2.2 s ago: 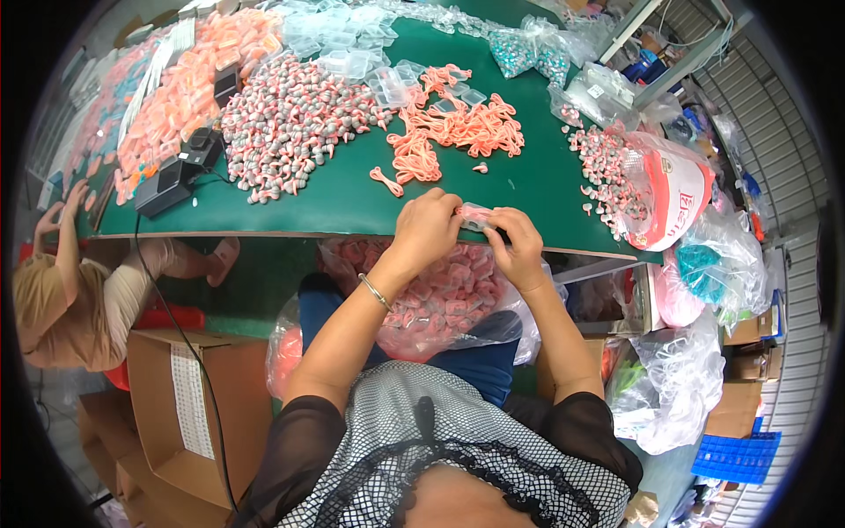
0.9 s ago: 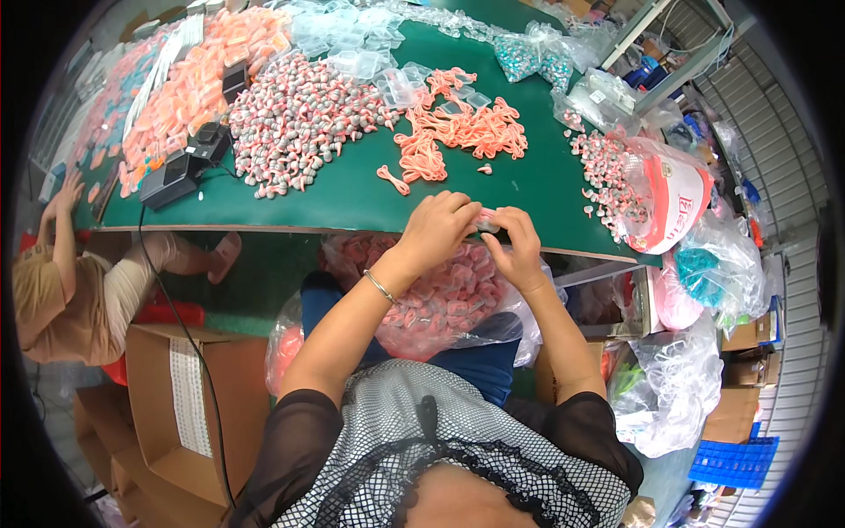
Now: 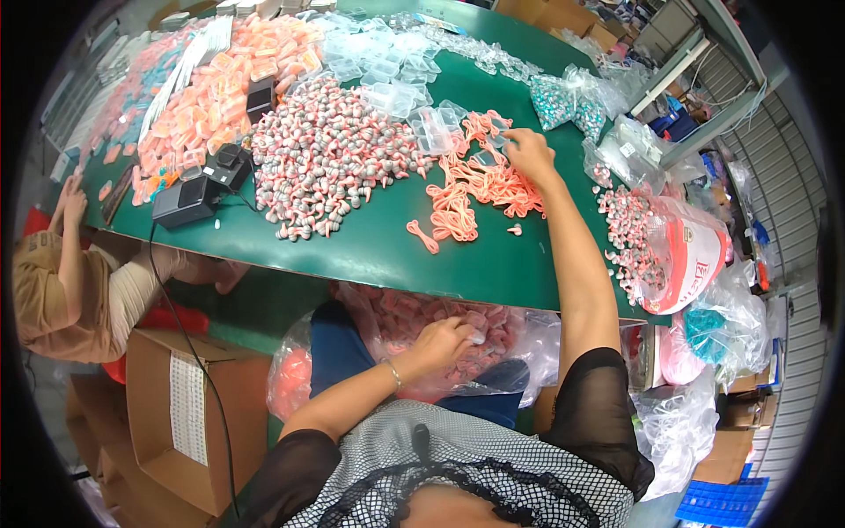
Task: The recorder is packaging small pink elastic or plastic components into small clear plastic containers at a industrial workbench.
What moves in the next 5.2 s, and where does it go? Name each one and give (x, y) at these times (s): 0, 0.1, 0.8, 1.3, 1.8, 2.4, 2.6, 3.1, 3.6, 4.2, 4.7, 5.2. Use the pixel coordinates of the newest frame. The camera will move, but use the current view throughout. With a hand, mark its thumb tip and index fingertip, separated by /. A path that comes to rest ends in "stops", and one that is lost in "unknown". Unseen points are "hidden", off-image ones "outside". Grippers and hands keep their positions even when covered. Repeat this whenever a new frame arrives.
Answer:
clear plastic case: (500, 140) (492, 140) (505, 275) stops
coiled pink cord: (422, 236) (422, 236) (430, 238) (437, 242) (428, 241) (428, 241) (428, 241) (428, 241) (428, 241) (428, 241) (432, 239) (508, 269)
pink and grey earplug: (515, 230) (515, 230) (515, 230) (515, 230) (522, 229) (531, 242) (531, 244) (533, 248) (516, 287) stops
pink and grey earplug: hidden hidden hidden hidden hidden hidden (396, 215) (400, 206) (501, 283) stops
left hand: (471, 344)/(477, 332) (462, 344)/(467, 333) (418, 235)/(426, 221) (431, 233)/(429, 225) (382, 181)/(384, 173) (406, 183)/(405, 180) (395, 218)/(394, 215) (393, 219)/(396, 206) (497, 288)/(500, 279) (494, 299)/(498, 270) (497, 298)/(497, 272) (493, 296)/(493, 263)
right hand: (507, 147)/(502, 137) (500, 148)/(496, 142) (524, 277)/(520, 276) (562, 249)/(560, 244) (522, 229)/(519, 223) (530, 241)/(529, 234) (528, 240)/(528, 235) (529, 242)/(530, 235) (511, 283)/(515, 277) (518, 269)/(519, 259) (441, 241)/(445, 233) (515, 273)/(516, 266)

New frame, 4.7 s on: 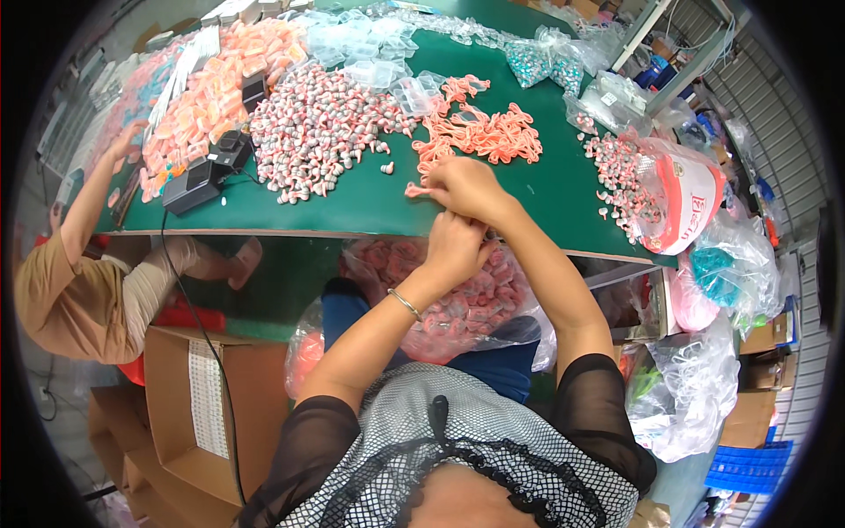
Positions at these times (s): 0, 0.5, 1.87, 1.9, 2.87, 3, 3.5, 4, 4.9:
coiled pink cord: (422, 191) (497, 212) (500, 226) stops
right hand: (432, 194)/(435, 186) (506, 216)/(506, 210) (514, 229)/(510, 219) (514, 229)/(509, 219) (516, 253)/(510, 228) (518, 253)/(515, 224) (517, 205)/(515, 186) (517, 230)/(515, 214) (512, 237)/(511, 220)

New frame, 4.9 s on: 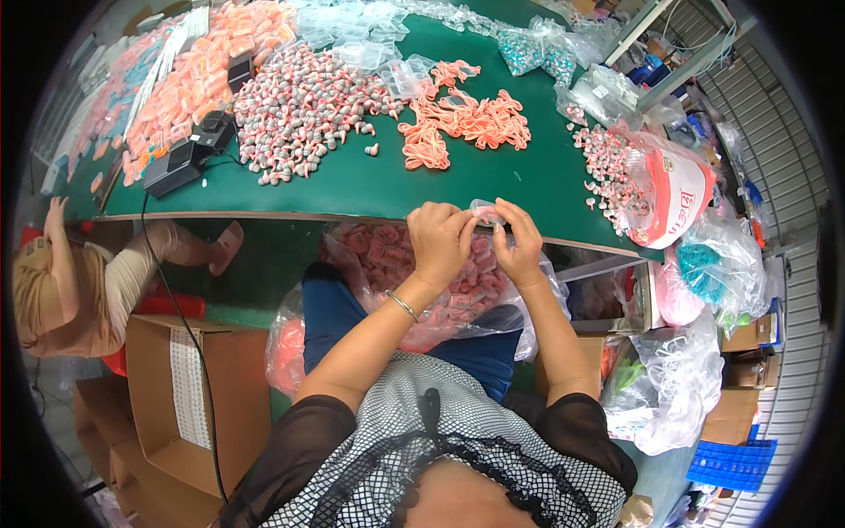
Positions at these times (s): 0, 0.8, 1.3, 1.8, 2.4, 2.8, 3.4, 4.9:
clear plastic case: (485, 214) (488, 219) (455, 241) (453, 284) hidden hidden hidden hidden
clear plastic case: hidden hidden hidden hidden (408, 91) (472, 115) (488, 198) (489, 193)
pink and grey earplug: (372, 149) (372, 149) (372, 149) (372, 149) (375, 148) (389, 160) (422, 181) (486, 203)
left hand: (474, 223)/(471, 217) (475, 226)/(481, 204) (450, 244)/(447, 236) (455, 293)/(454, 287) (377, 159)/(375, 150) (388, 162)/(384, 157) (418, 179)/(417, 171) (485, 220)/(480, 196)
right hand: (499, 224)/(498, 207) (490, 230)/(493, 211) (462, 229)/(461, 218) (404, 102)/(405, 78) (416, 108)/(405, 78) (470, 123)/(470, 108) (521, 211)/(511, 200) (508, 212)/(505, 209)

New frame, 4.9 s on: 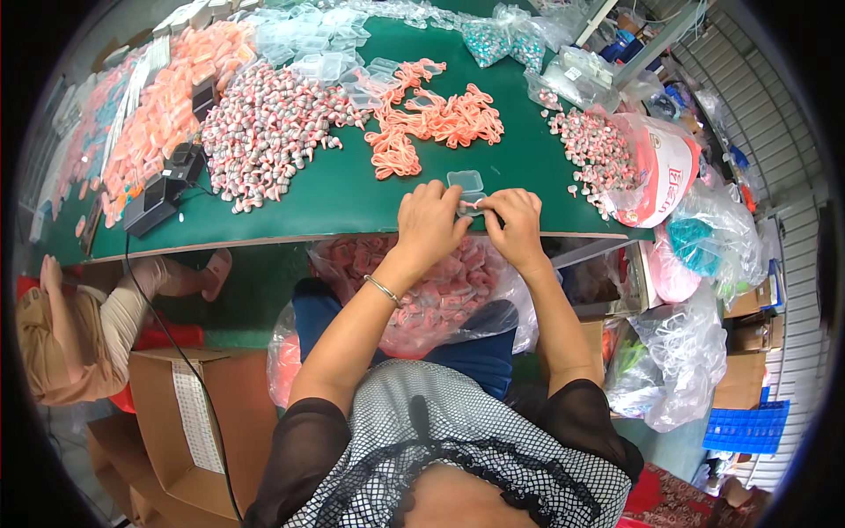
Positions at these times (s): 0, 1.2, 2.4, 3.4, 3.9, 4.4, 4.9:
clear plastic case: (466, 193) (461, 201) (459, 201) (458, 202) (459, 202) (464, 205) (461, 212)
coiled pink cord: hidden (486, 191) (461, 202) (456, 207) (459, 210) stops
right hand: (488, 211)/(484, 208) (502, 198)/(498, 184) (471, 200)/(473, 194) (472, 209)/(467, 202) (473, 204)/(470, 198) (466, 194)/(468, 180) (476, 218)/(478, 206)

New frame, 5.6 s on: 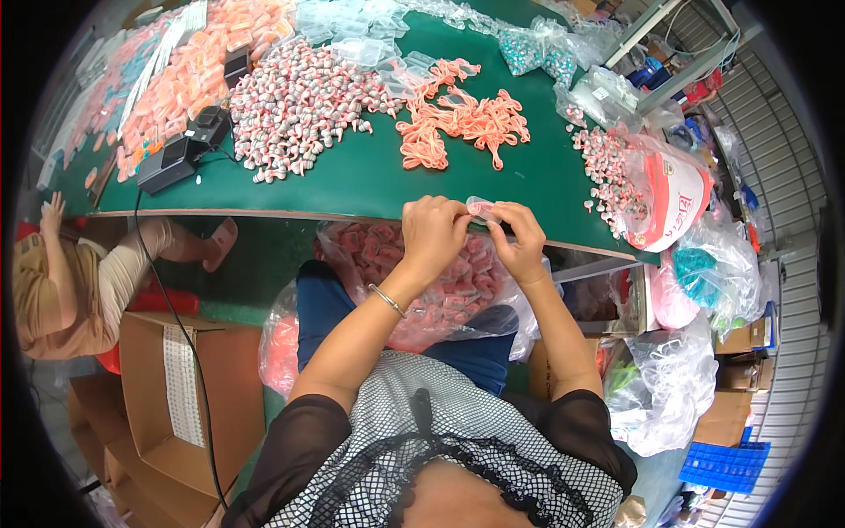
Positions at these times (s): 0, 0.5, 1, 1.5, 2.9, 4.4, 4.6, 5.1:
clear plastic case: (482, 210) (480, 212) (481, 232) (457, 265) hidden hidden hidden hidden
clear plastic case: (456, 99) (456, 99) (456, 99) (456, 99) (489, 186) (520, 204) stops
coiled pink cord: (495, 154) (495, 154) (495, 154) (495, 154) (479, 200) hidden hidden (487, 214)
pink and grey earplug: hidden hidden hidden hidden (403, 177) (503, 211) (505, 213) (511, 216)
pink and grey earplug: hidden hidden hidden hidden hidden (540, 207) (525, 211) (520, 216)
left hand: (471, 216)/(463, 215) (466, 220)/(471, 197) (471, 242)/(471, 225) (454, 268)/(448, 262) (403, 177)/(397, 167) (504, 213)/(495, 209) (520, 215)/(515, 210) (477, 212)/(489, 191)
right hand: (491, 222)/(495, 210) (489, 228)/(492, 214) (481, 242)/(480, 223) (480, 121)/(482, 111) (486, 209)/(488, 195) (545, 204)/(545, 203) (527, 211)/(532, 214) (532, 210)/(536, 211)

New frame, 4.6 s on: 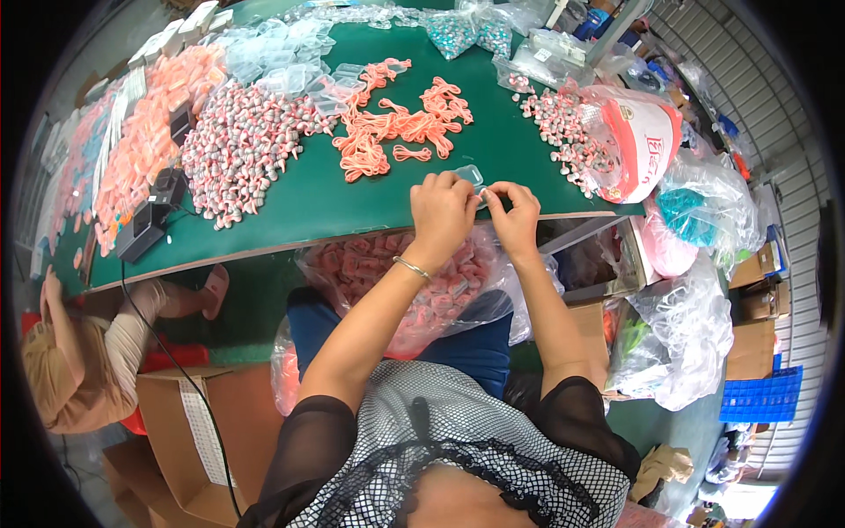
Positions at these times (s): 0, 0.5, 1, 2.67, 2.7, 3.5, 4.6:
coiled pink cord: hidden (438, 207) (463, 189) (472, 197) stops
left hand: (478, 199)/(471, 194) (432, 206)/(438, 182) (458, 194)/(456, 187) (470, 215)/(461, 182) (470, 215)/(461, 180) (453, 205)/(448, 198) (459, 205)/(451, 206)
right hand: (485, 192)/(491, 194) (490, 190)/(495, 190) (473, 189)/(475, 172) (485, 178)/(481, 166) (484, 178)/(481, 166) (489, 208)/(483, 192) (488, 207)/(482, 192)

